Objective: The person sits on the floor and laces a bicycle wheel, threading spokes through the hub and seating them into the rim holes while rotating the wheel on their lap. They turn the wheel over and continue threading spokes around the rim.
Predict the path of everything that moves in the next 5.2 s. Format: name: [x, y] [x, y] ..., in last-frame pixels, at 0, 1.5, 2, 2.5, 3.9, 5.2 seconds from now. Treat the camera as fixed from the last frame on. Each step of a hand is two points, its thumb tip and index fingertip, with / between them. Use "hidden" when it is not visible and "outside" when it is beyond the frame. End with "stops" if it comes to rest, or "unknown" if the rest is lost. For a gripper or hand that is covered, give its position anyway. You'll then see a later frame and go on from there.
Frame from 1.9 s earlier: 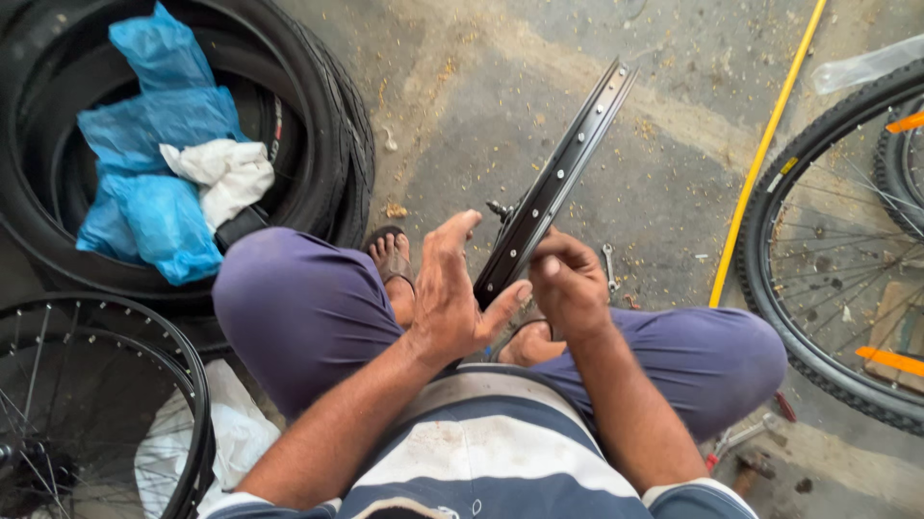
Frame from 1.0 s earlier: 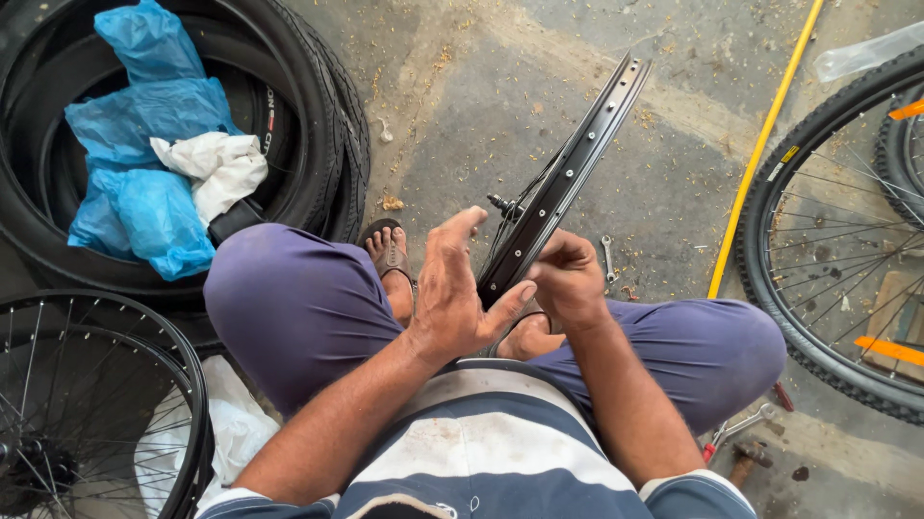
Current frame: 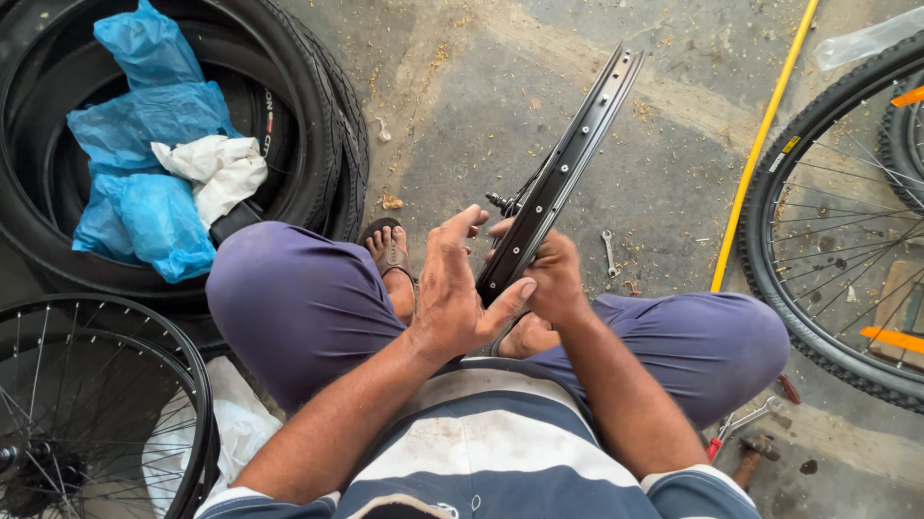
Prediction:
left hand: [527, 286]/[470, 209] [551, 232]/[527, 148] [513, 266]/[511, 219] [510, 264]/[500, 216] [517, 266]/[510, 220] [527, 274]/[484, 222]
right hand: [504, 263]/[504, 236] [519, 261]/[524, 256] [522, 227]/[517, 213] [506, 246]/[510, 215] [511, 246]/[514, 210] [511, 241]/[516, 213]

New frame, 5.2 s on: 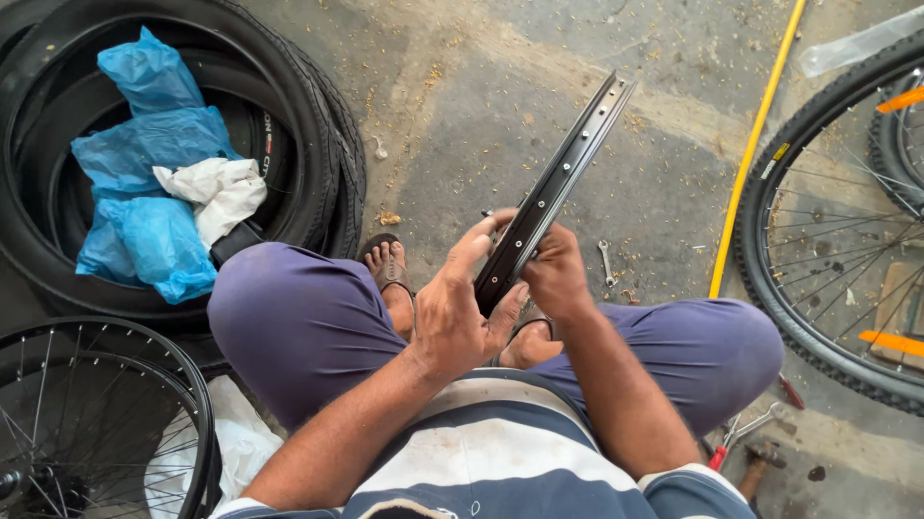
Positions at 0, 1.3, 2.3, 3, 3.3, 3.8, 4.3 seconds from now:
black spoked bicycle wheel without tire: [530, 221] [535, 222] [535, 228] [552, 221] [551, 218] [544, 227] [536, 224]
small silver spoke wrench: hidden hidden [547, 217] [528, 235] [520, 243] [508, 254] hidden
left hand: [520, 286]/[475, 237] [525, 291]/[477, 234] [548, 204]/[544, 150] [509, 280]/[498, 239] [506, 280]/[495, 239] [508, 284]/[497, 245] [512, 286]/[498, 248]
right hand: [506, 254]/[510, 226] [515, 254]/[525, 229] [547, 225]/[547, 206] [488, 258]/[491, 233] [493, 257]/[501, 239] [492, 265]/[491, 233] [510, 268]/[510, 245]

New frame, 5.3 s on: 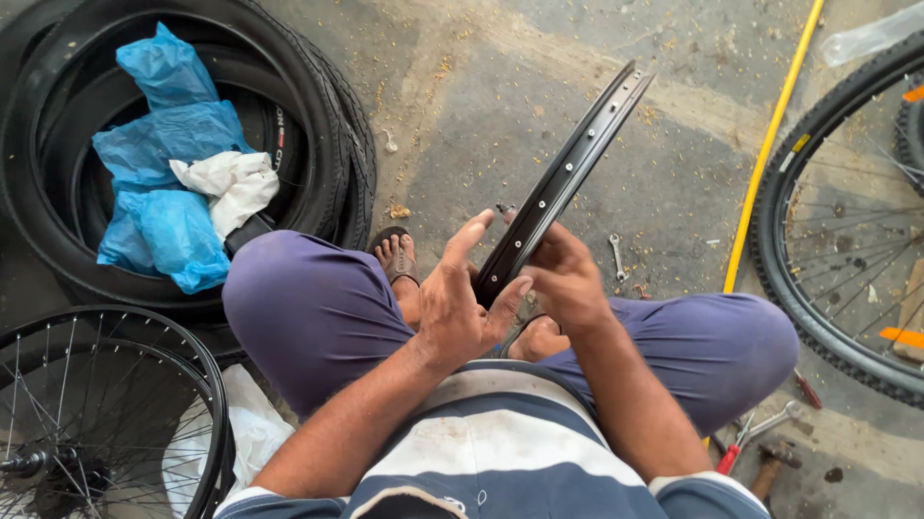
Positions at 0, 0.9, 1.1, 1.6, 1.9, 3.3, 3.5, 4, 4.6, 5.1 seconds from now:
black spoked bicycle wheel without tire: [537, 216] [542, 219] [542, 214] [543, 217] [541, 215] [539, 215] [541, 214] [543, 214] [552, 216] [560, 213]
small silver spoke wrench: hidden hidden hidden hidden hidden hidden hidden hidden [533, 210] [527, 245]
left hand: [528, 283]/[477, 224] [534, 289]/[480, 228] [532, 284]/[477, 223] [533, 287]/[482, 224] [533, 288]/[483, 226] [530, 282]/[482, 221] [538, 279]/[493, 213] [538, 276]/[489, 207] [528, 237]/[524, 191] [516, 279]/[504, 238]
right hand: [526, 266]/[524, 231] [517, 255]/[523, 225] [528, 265]/[532, 236] [556, 251]/[544, 233] [554, 253]/[543, 240] [524, 267]/[532, 252] [518, 261]/[537, 254] [516, 253]/[540, 236] [538, 229]/[546, 210] [510, 255]/[516, 228]

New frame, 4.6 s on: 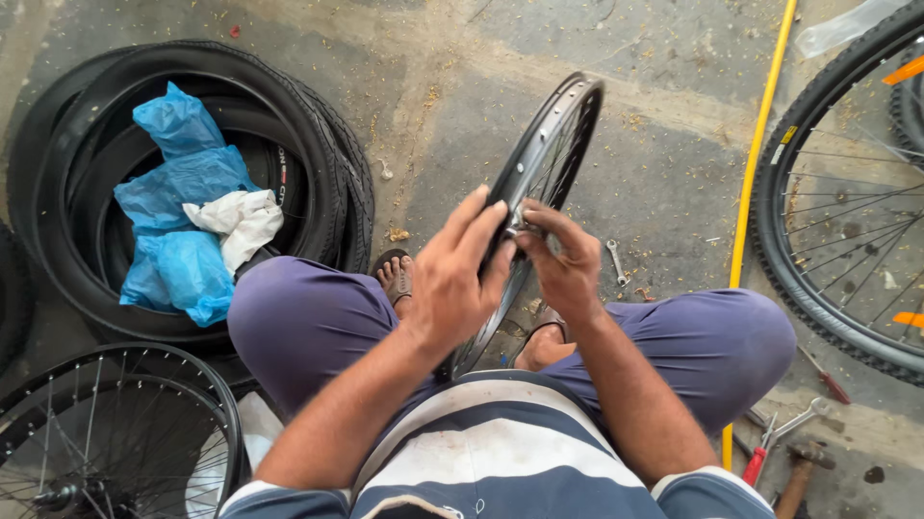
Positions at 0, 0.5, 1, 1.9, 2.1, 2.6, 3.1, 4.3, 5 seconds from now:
small silver spoke wrench: [517, 222] [513, 255] [509, 262] [511, 262] [512, 263] hidden hidden hidden hidden
left hand: [506, 246]/[496, 203] [499, 288]/[483, 250] [496, 287]/[481, 249] [497, 287]/[483, 251] [499, 289]/[485, 251] [501, 289]/[486, 251] [507, 292]/[490, 256] [514, 295]/[498, 261] [516, 296]/[500, 261]
right hand: [523, 240]/[529, 220] [497, 266]/[500, 240] [494, 272]/[493, 236] [498, 272]/[502, 243] [499, 274]/[496, 242] [510, 274]/[510, 244] [508, 265]/[510, 242] [523, 269]/[524, 245] [520, 272]/[520, 241]

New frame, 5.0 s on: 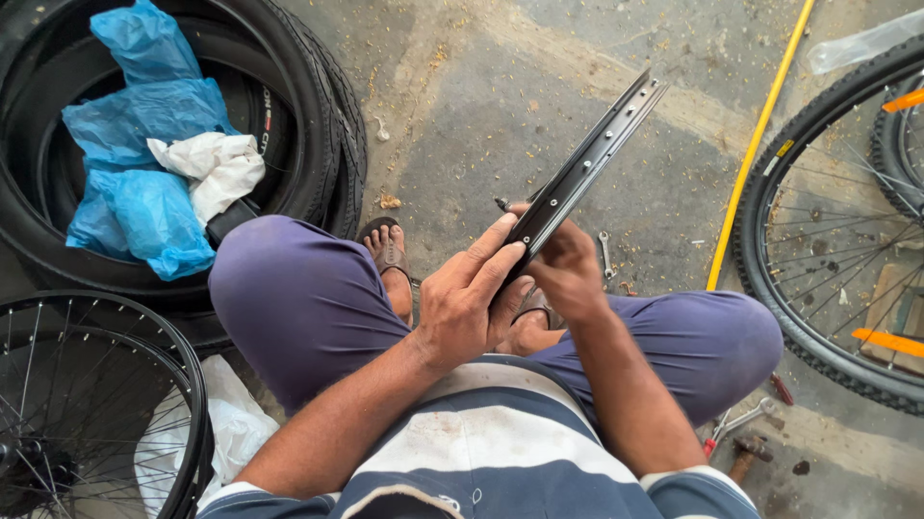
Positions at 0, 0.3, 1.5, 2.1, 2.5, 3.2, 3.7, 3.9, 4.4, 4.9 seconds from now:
black spoked bicycle wheel without tire: [544, 215] [545, 216] [561, 213] [557, 221] [560, 233] [545, 229] [563, 233] [565, 235] [535, 220] [534, 210]
small silver spoke wrench: hidden hidden hidden [558, 196] [548, 75] [531, 80] [567, 74] [555, 86] [605, 121] hidden
left hand: [529, 282]/[518, 243] [529, 280]/[519, 242] [522, 275]/[525, 226] [506, 214]/[523, 201] [522, 234]/[532, 225] [519, 210]/[526, 210] [533, 233]/[551, 170] [538, 254]/[570, 162] [546, 238]/[554, 178] [532, 205]/[546, 184]
right hand: [526, 255]/[530, 224] [519, 248]/[529, 223] [537, 233]/[535, 218] [555, 210]/[564, 194] [539, 85]/[552, 69] [523, 101]/[536, 78] [561, 96]/[577, 78] [550, 110]/[567, 91] [588, 152]/[615, 133] [526, 217]/[515, 209]

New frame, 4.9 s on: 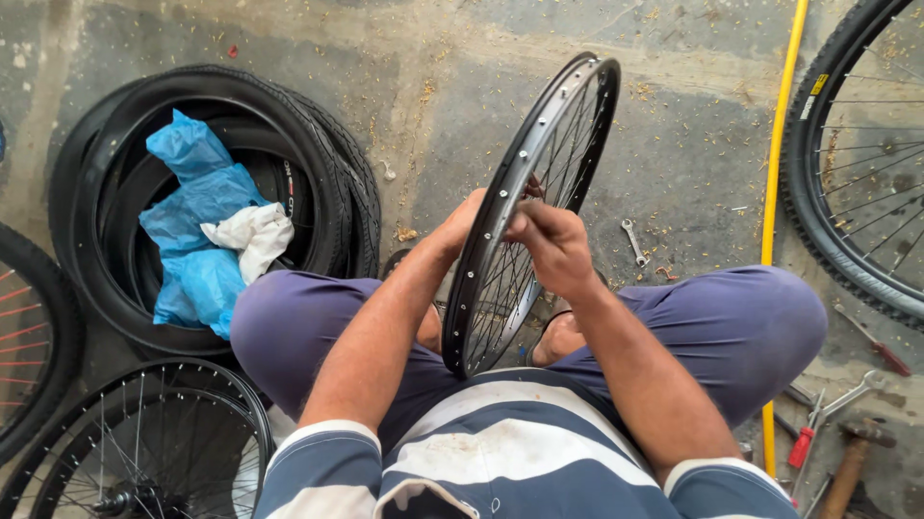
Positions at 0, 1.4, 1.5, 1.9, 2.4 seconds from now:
left hand: [524, 213]/[539, 188] [538, 214]/[535, 179] [538, 216]/[540, 172] [545, 213]/[541, 172] [546, 209]/[547, 169]
right hand: [514, 227]/[503, 221] [520, 232]/[528, 210] [508, 229]/[516, 205] [527, 232]/[535, 208] [534, 228]/[541, 210]

